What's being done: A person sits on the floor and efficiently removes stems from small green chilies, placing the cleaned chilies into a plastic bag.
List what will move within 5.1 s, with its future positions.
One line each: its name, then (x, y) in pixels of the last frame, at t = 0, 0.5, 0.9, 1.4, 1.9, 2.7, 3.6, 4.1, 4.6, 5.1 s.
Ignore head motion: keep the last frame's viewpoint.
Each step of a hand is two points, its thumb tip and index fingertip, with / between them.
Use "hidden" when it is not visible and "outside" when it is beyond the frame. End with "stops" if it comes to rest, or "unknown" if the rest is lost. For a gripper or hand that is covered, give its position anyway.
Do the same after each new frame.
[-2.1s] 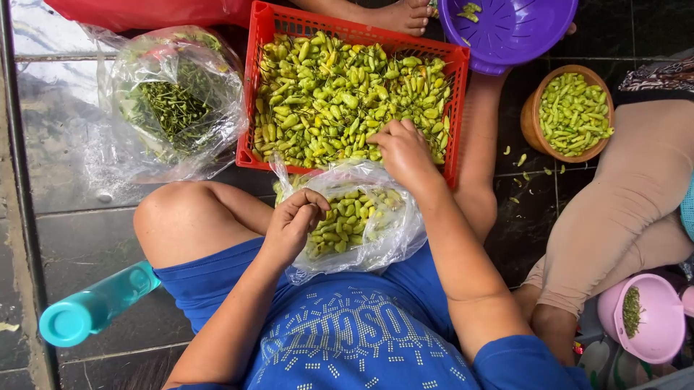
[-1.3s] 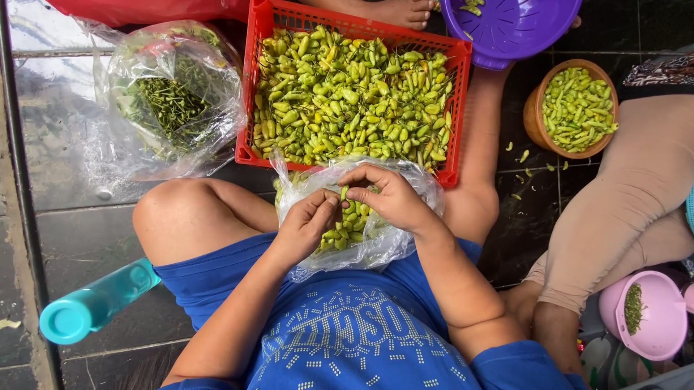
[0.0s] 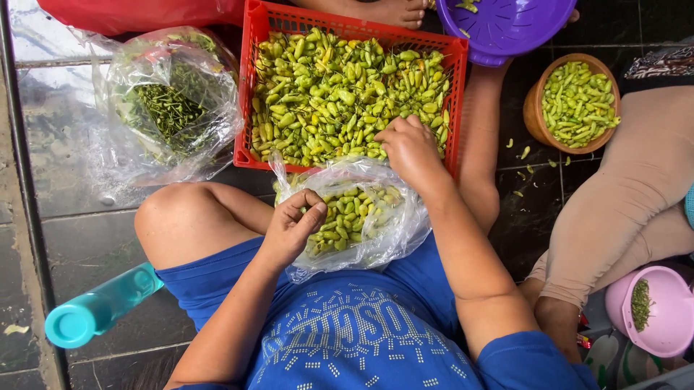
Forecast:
small green chili: hidden hidden (372, 128) (341, 189) (341, 208) hidden hidden hidden hidden hidden
small green chili: hidden hidden hidden hidden hidden (368, 157) (343, 202) hidden hidden hidden
left hand: (324, 206)/(328, 214) (319, 204)/(328, 212) (319, 200)/(327, 197) (335, 192)/(345, 208) (325, 207)/(335, 222) (327, 192)/(329, 204) (329, 198)/(330, 231) (324, 209)/(337, 205) (323, 203)/(334, 202) (338, 196)/(349, 211)
right hand: (382, 148)/(377, 144) (371, 151)/(376, 140) (374, 129)/(365, 121) (340, 192)/(337, 183) (344, 208)/(329, 201) (366, 165)/(363, 154) (349, 204)/(343, 195) (379, 138)/(381, 137) (377, 145)/(376, 130) (349, 181)/(341, 173)

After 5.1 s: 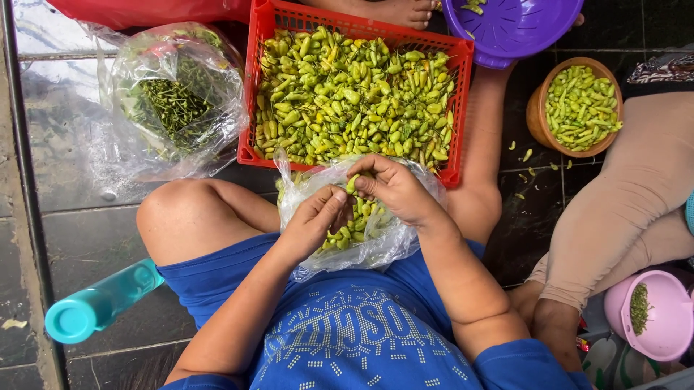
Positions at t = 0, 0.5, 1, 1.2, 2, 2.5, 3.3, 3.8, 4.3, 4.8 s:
small green chili: (352, 183) (347, 191) (345, 186) (342, 189) (340, 195) hidden hidden hidden hidden hidden
small green chili: hidden hidden hidden hidden hidden hidden (348, 183) (338, 204) hidden hidden
left hand: (342, 193)/(354, 209) (342, 202)/(340, 220) (335, 195)/(347, 206) (338, 199)/(342, 201) (333, 200)/(340, 204) (310, 202)/(318, 202) (335, 193)/(330, 184) (327, 192)/(327, 198) (305, 187)/(312, 190) (302, 196)/(310, 195)
right hand: (354, 178)/(346, 170) (351, 184)/(343, 183) (351, 178)/(344, 176) (346, 181)/(340, 176) (346, 187)/(338, 181) (343, 211)/(327, 204) (347, 188)/(347, 180) (335, 209)/(336, 198) (347, 161)/(340, 154) (355, 122)/(345, 108)

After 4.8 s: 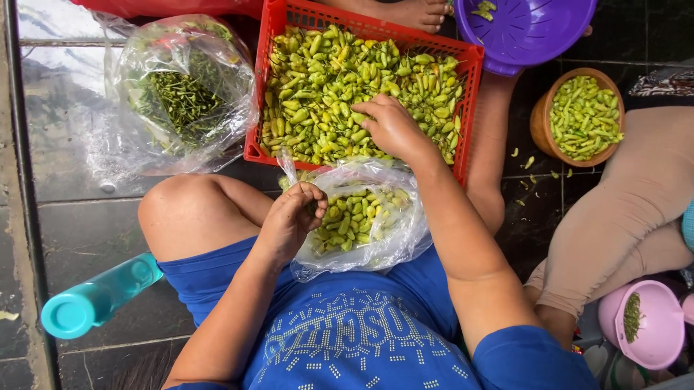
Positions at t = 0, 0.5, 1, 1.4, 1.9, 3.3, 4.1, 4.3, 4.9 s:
small green chili: hidden (349, 185) (348, 205) (349, 200) (347, 204) hidden hidden hidden hidden
left hand: (309, 197)/(318, 196) (335, 193)/(344, 209) (342, 217)/(344, 236) (342, 212)/(344, 224) (336, 212)/(344, 217) (169, 104)/(176, 82) (186, 178)/(189, 152) (189, 179)/(201, 156) (219, 172)/(217, 170)
right hand: (365, 124)/(355, 109) (354, 186)/(345, 170) (354, 200)/(343, 194) (354, 198)/(350, 184) (352, 202)/(349, 189) (372, 221)/(363, 202) (390, 131)/(383, 90) (371, 130)/(350, 91) (378, 135)/(365, 124)

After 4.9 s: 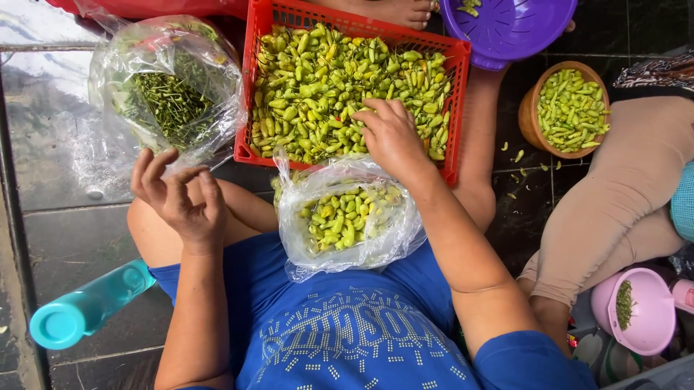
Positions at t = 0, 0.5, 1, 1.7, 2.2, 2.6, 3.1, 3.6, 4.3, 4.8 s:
small green chili: hidden hidden (352, 121) (339, 181) (339, 188) hidden hidden hidden hidden hidden
small green chili: hidden hidden hidden hidden hidden hidden (363, 118) (341, 193) (343, 191) (340, 195)
left hand: (205, 171)/(203, 170) (264, 181)/(263, 178) (308, 184)/(308, 169) (334, 192)/(337, 211) (328, 192)/(332, 207) (331, 198)/(342, 197) (316, 193)/(323, 193) (325, 187)/(324, 193) (329, 194)/(330, 189) (330, 202)/(331, 195)
right hand: (366, 131)/(353, 120) (360, 128)/(352, 109) (357, 121)/(346, 108) (340, 180)/(333, 171) (336, 193)/(340, 184) (401, 118)/(403, 109) (363, 125)/(370, 114) (340, 201)/(342, 186) stops

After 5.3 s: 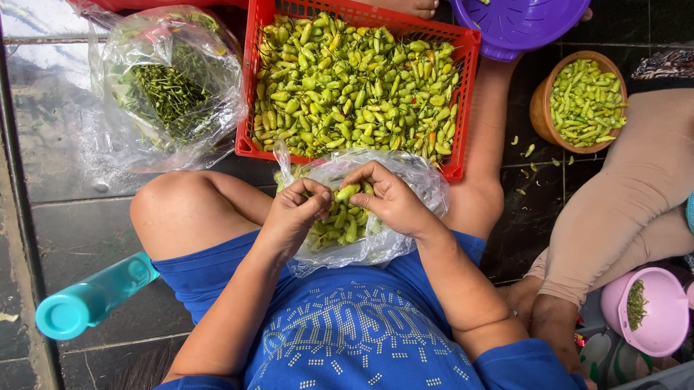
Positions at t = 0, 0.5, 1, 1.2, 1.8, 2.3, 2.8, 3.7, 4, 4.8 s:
small round green chili: hidden hidden (398, 117) (372, 153) (348, 194) (344, 196) (341, 195) hidden hidden hidden
small green chili: hidden hidden hidden hidden hidden hidden hidden hidden (357, 134) (345, 188)
left hand: (331, 194)/(329, 189) (311, 192)/(316, 190) (325, 190)/(330, 187) (328, 185)/(337, 184) (343, 200)/(348, 216) (339, 203)/(342, 210) (333, 202)/(339, 205) (168, 130)/(187, 152) (135, 78)/(142, 54) (321, 182)/(329, 179)
right hand: (350, 198)/(346, 178) (389, 115)/(398, 104) (402, 123)/(402, 104) (377, 162)/(368, 140) (354, 190)/(349, 183) (346, 196)/(346, 188) (347, 196)/(344, 188) (361, 190)/(351, 187) (351, 139)/(353, 123) (349, 183)/(340, 173)

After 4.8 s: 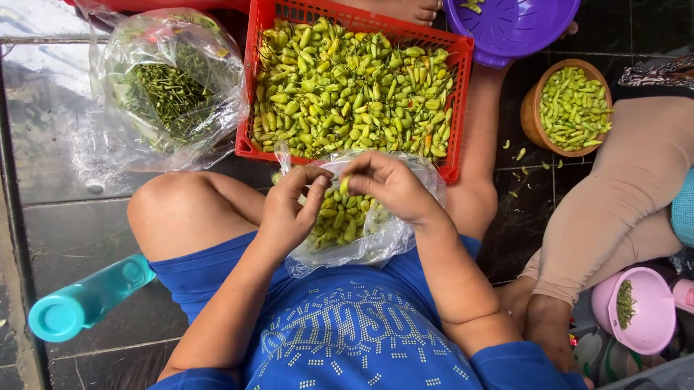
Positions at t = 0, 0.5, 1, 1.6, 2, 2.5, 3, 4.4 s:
small green chili: hidden hidden (335, 167) (330, 196) hidden hidden hidden hidden
left hand: (322, 179)/(330, 176) (294, 177)/(308, 183) (324, 181)/(307, 166) (320, 187)/(322, 191) (305, 180)/(305, 177) (305, 183)/(312, 180) (338, 190)/(330, 179) (311, 194)/(317, 191)
right hand: (349, 181)/(340, 171) (342, 137)/(336, 127) (338, 171)/(334, 158) (332, 194)/(326, 187) (355, 191)/(343, 183) (374, 122)/(379, 115) (344, 181)/(341, 175) (363, 149)/(364, 138)

